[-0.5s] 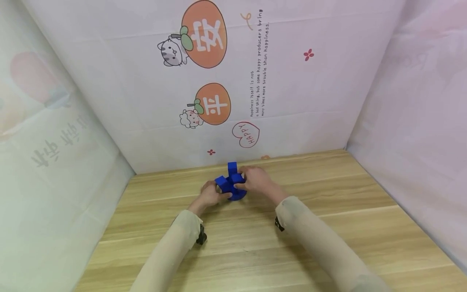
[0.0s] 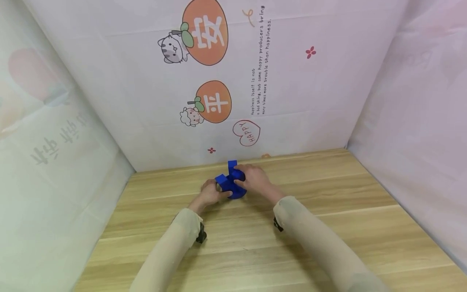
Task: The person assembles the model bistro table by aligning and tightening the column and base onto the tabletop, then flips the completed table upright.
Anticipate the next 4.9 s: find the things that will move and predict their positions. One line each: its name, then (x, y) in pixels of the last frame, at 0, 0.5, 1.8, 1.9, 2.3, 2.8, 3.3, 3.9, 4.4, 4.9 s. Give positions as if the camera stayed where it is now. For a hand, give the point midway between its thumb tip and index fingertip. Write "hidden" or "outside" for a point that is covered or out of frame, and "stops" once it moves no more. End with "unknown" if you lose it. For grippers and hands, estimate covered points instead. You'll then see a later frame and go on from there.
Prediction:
blue round model table: (233, 188) (233, 188) (234, 188) (234, 188) (234, 187) (234, 187) (234, 186) (234, 182) (234, 178) (232, 170)
blue model table leg: (239, 175) (240, 175) (245, 180) (245, 179) (244, 179) (244, 181) (244, 180) (243, 175) (244, 170) (241, 159)
right hand: (239, 174) (243, 175) (246, 179) (247, 180) (247, 179) (249, 183) (250, 189) (249, 185) (250, 182) (248, 171)

